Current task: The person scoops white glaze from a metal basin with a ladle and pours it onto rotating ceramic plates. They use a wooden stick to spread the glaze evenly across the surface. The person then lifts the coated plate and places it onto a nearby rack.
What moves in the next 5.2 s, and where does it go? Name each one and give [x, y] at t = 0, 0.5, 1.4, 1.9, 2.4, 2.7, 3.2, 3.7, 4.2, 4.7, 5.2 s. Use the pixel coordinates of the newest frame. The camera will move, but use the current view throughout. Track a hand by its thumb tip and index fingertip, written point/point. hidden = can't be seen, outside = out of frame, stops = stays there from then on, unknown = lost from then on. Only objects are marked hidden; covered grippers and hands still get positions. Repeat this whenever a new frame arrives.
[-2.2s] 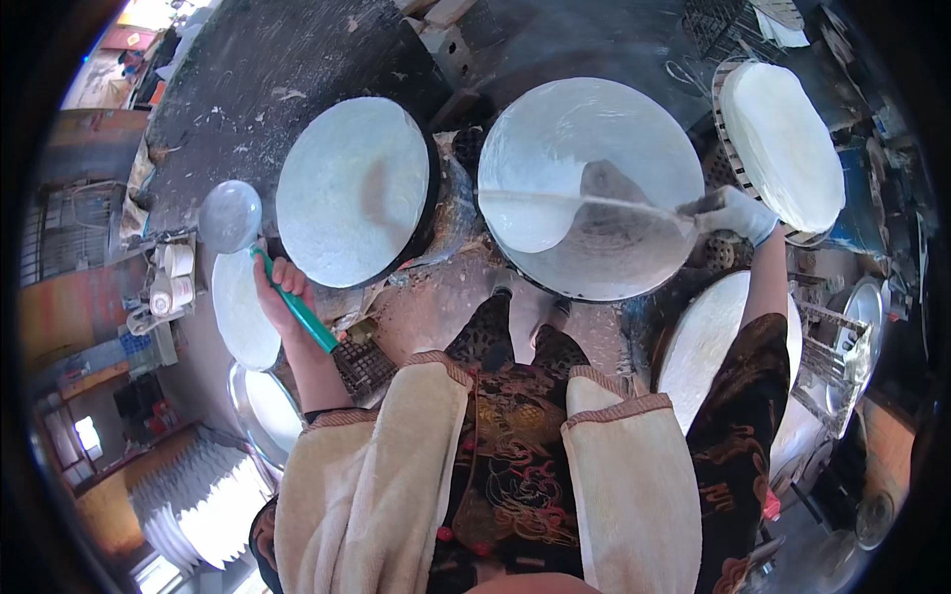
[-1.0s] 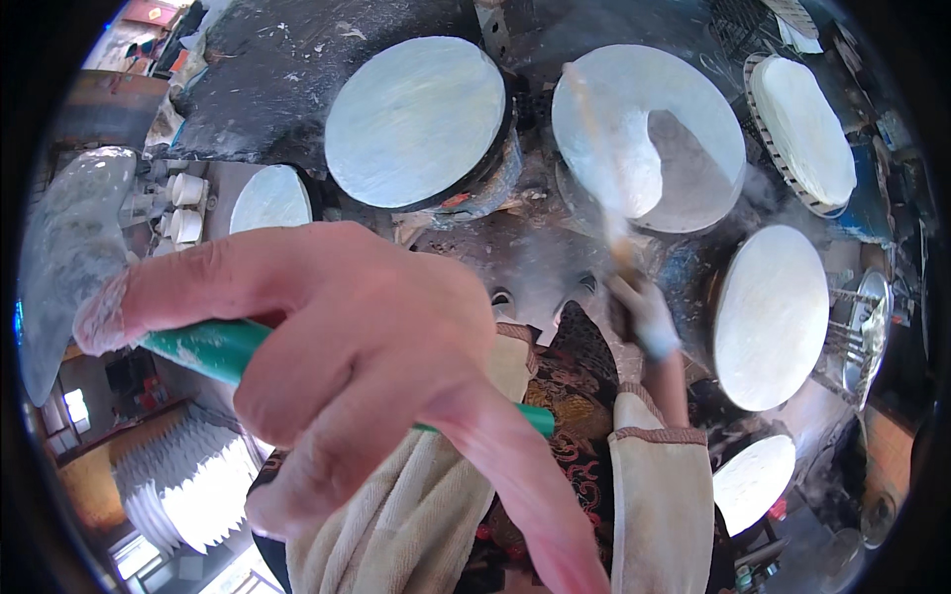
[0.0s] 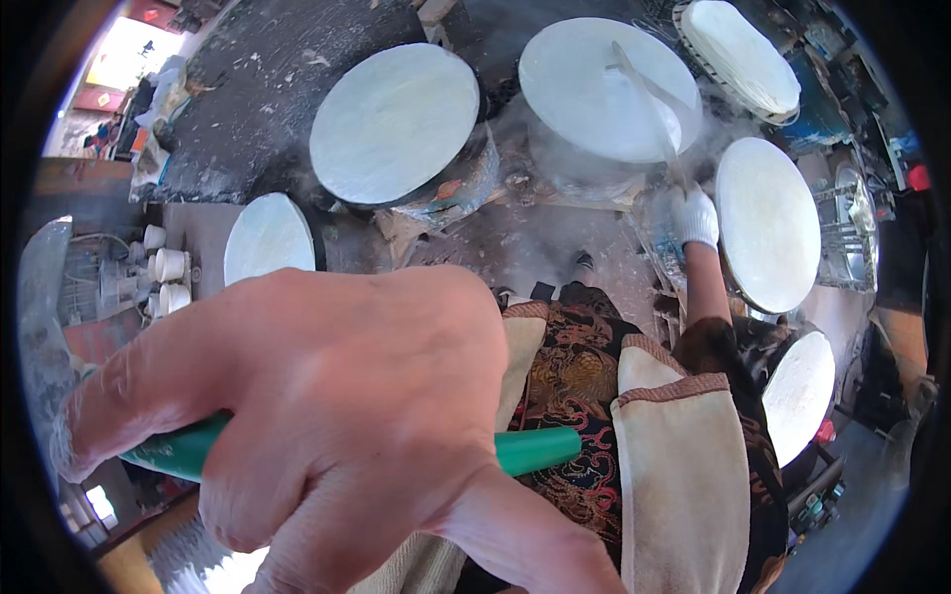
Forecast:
metal ladle with green handle: [111, 438] outside [518, 160] [555, 111] [572, 90] [581, 87] [482, 41] [233, 368] [249, 422] [290, 332] [364, 406]
long flat wooden spreading stick: [660, 131] [665, 115] [649, 122] [682, 98] [629, 135] [636, 105] [661, 104] [655, 129] [653, 153] [589, 115] [380, 237]
left hand: [203, 387]/[141, 461] [393, 40]/outside [509, 169]/[524, 178] [556, 107]/[557, 120] [578, 94]/[578, 103] [590, 92]/[589, 99] [470, 51]/[502, 32] [234, 370]/[240, 363] [264, 421]/[248, 424] [287, 334]/[291, 333] [361, 409]/[381, 428]
right hand: [675, 185]/[684, 186] [688, 182]/[695, 179] [664, 157]/[656, 155] [680, 148]/[677, 146] [600, 193]/[607, 184] [637, 164]/[635, 159] [673, 154]/[674, 143] [665, 193]/[668, 179] [672, 221]/[685, 203] [618, 192]/[626, 173] [466, 272]/[482, 274]

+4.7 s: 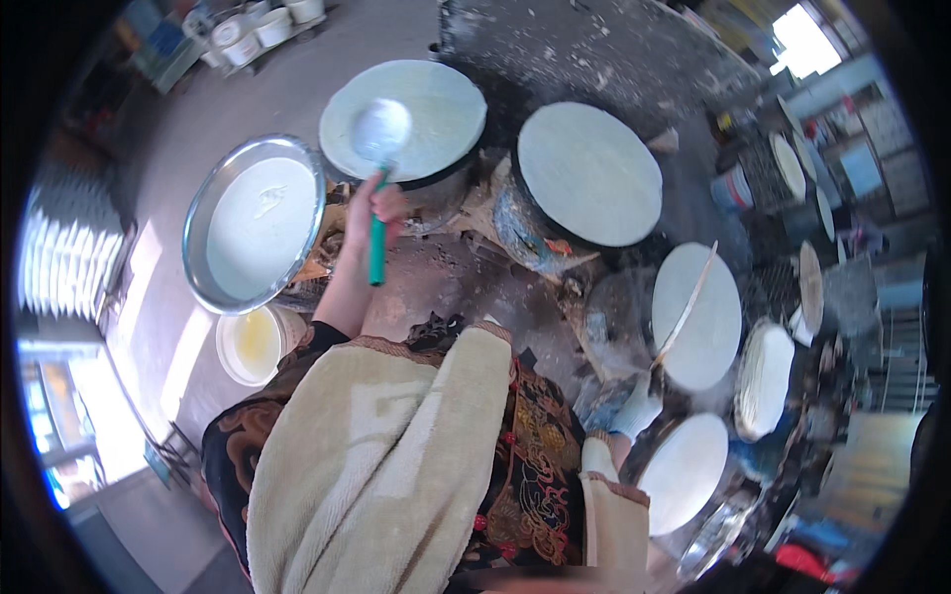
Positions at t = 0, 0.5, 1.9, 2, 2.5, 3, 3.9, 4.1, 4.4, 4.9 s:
metal ladle with green handle: [382, 175] [353, 290] [216, 349] [219, 358] [221, 292] [241, 279] [237, 287] [258, 268] [258, 269] [222, 323]
long flat wooden spreading stick: [682, 319] [521, 221] [289, 221] [288, 243] [459, 122] [457, 114] [418, 135] [332, 193] [247, 285] [223, 345]
left hand: [377, 173]/[382, 176] [344, 289]/[345, 321] [212, 347]/[216, 339] [214, 358]/[218, 350] [219, 290]/[225, 291] [238, 282]/[245, 275] [236, 286]/[245, 280] [251, 269]/[260, 270] [266, 284]/[264, 300] [230, 334]/[233, 359]
right hand: [648, 370]/[659, 366] [535, 308]/[534, 319] [317, 229]/[331, 230] [316, 246]/[325, 253] [486, 157]/[484, 179] [469, 149]/[476, 140] [433, 165]/[438, 157] [341, 203]/[343, 210] [276, 274]/[286, 281] [331, 190]/[327, 181]

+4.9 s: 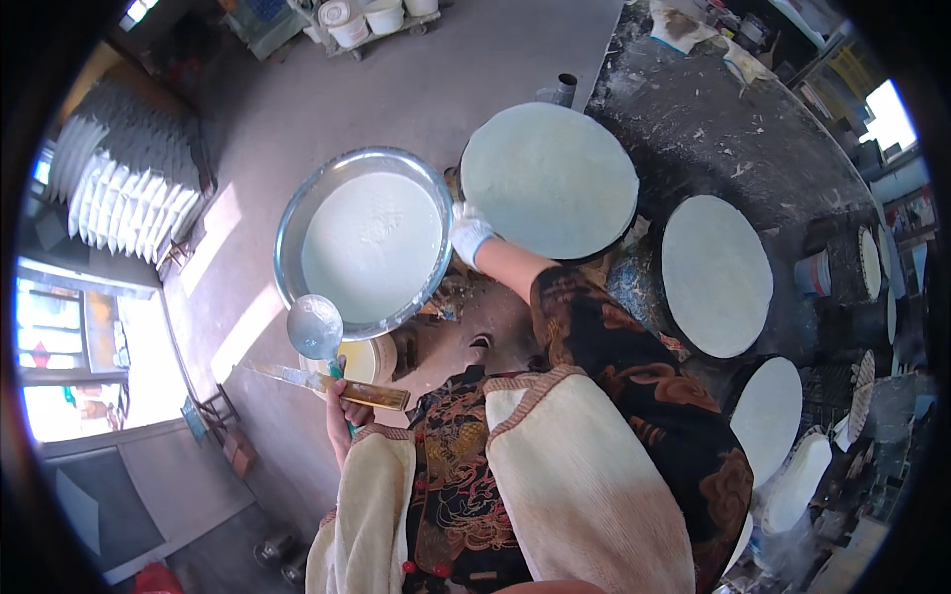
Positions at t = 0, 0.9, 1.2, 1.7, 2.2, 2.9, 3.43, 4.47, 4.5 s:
metal ladle with green handle: [328, 362] [392, 268] [409, 261] [440, 270] [536, 278] [570, 460] [487, 473] [480, 434] [479, 433]
long flat wooden spreading stick: [327, 386] [378, 283] [397, 278] [425, 293] [517, 278] [553, 459] [470, 480] [463, 443] [463, 443]
left hand: [335, 375]/[336, 402] [388, 280]/[377, 300] [405, 273]/[394, 290] [432, 287]/[415, 317] [521, 287]/[502, 289] [561, 460]/[549, 465] [472, 484]/[461, 492] [465, 452]/[453, 460] [463, 451]/[452, 459]
right hand: [458, 228]/[453, 217] [667, 336]/[656, 335] [699, 359]/[697, 353] [728, 363]/[723, 353] [538, 536]/[534, 533] [576, 581]/[576, 580] [623, 524]/[621, 521] [637, 507]/[641, 504] [636, 507]/[640, 503]

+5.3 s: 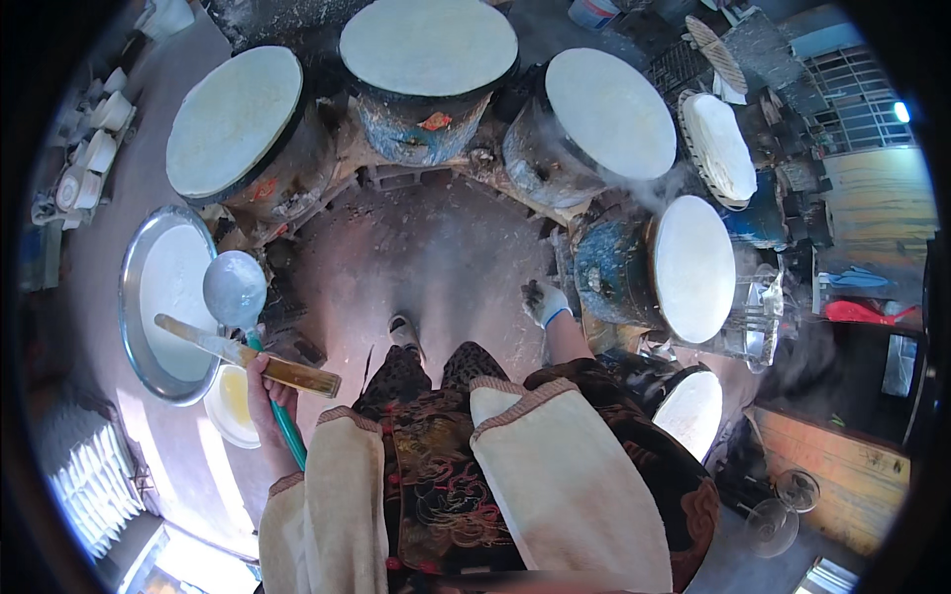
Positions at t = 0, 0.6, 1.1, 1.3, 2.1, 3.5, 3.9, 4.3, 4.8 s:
metal ladle with green handle: [250, 334] [250, 331] [203, 379] [171, 367] [160, 298] [366, 122] [395, 104] [401, 105] [367, 149]
long flat wooden spreading stick: [247, 358] [256, 355] [213, 399] [177, 385] [162, 317] [353, 137] [385, 114] [390, 116] [369, 164]
thin round white sheet: [233, 122] [233, 122] [233, 122] [235, 120] [168, 93] [729, 137] [731, 144] [727, 141] [712, 131]
left hand: [259, 354]/[261, 374] [263, 348]/[271, 368] [215, 390]/[222, 398] [181, 376]/[184, 376] [171, 309]/[176, 323] [361, 139]/[367, 150] [391, 116]/[391, 138] [396, 116]/[392, 142] [376, 160]/[375, 169]
right hand: [537, 283]/[533, 283] [430, 169]/[426, 175] [311, 77]/[333, 54] [315, 76]/[336, 55] [243, 32]/[256, 30] [714, 177]/[715, 174] [727, 184]/[728, 183] [722, 167]/[722, 166] [706, 151]/[710, 152]

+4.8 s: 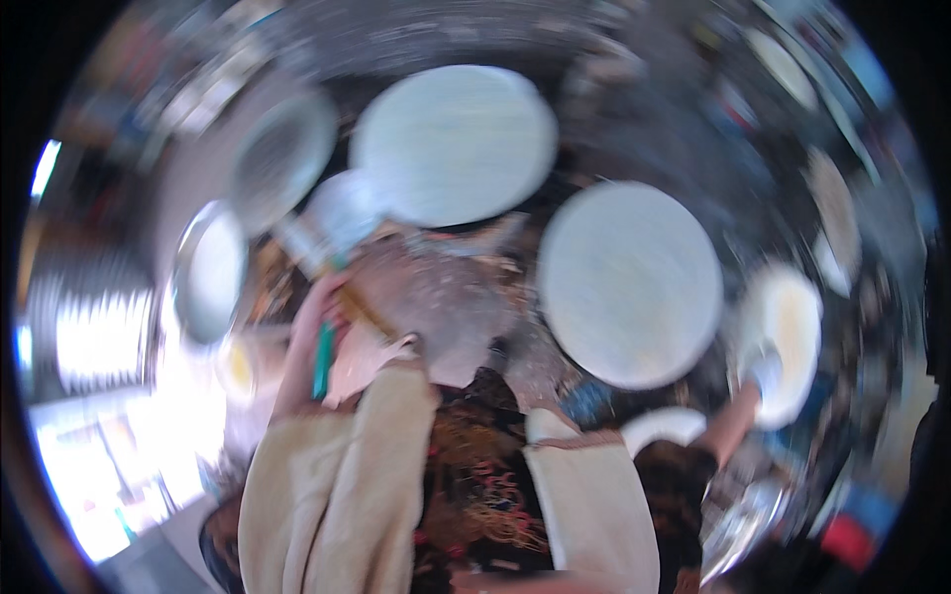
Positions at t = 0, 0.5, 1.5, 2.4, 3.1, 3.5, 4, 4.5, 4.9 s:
metal ladle with green handle: [333, 267] [271, 280] [203, 267] [158, 277] [237, 160] [303, 133] [289, 126] [261, 139] [243, 158]
long flat wooden spreading stick: [330, 282] [248, 276] [218, 268] [203, 238] [335, 190] [346, 147] [331, 155] [328, 165] [297, 164]
left hand: [338, 279]/[333, 288] [282, 280]/[286, 287] [203, 265]/[207, 269] [157, 277]/[156, 279] [236, 161]/[233, 173] [306, 131]/[304, 141] [277, 145]/[284, 124] [255, 159]/[256, 137] [240, 180]/[237, 160]
right hand: [757, 347]/[763, 347] [295, 312]/[295, 304] [229, 274]/[234, 267] [220, 229]/[231, 238] [352, 227]/[352, 240] [358, 187]/[352, 202] [328, 205]/[342, 208] [322, 190]/[331, 186] [299, 181]/[311, 175]

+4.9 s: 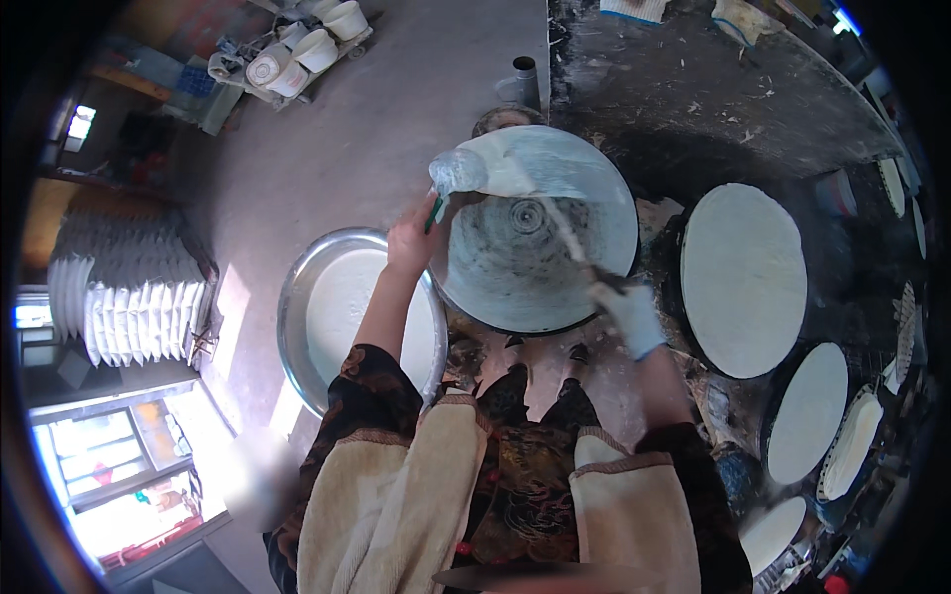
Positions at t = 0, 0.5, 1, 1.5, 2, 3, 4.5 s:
metal ladle with green handle: [444, 190] [428, 237] [434, 293] [452, 338] [373, 328] [381, 424] [340, 363]
long flat wooden spreading stick: [575, 249] [580, 231] [584, 212] [547, 199] [511, 190] [525, 248] [560, 271]
left hand: [434, 221]/[435, 191] [430, 266]/[420, 238] [442, 316]/[423, 295] [460, 362]/[443, 341] [395, 336]/[396, 331] [372, 421]/[383, 423] [337, 360]/[344, 362]
right hand: [592, 285]/[591, 270] [612, 259]/[606, 253] [609, 225]/[611, 232] [584, 203]/[584, 202] [577, 190]/[583, 193] [596, 213]/[595, 216] [595, 344]/[608, 331]

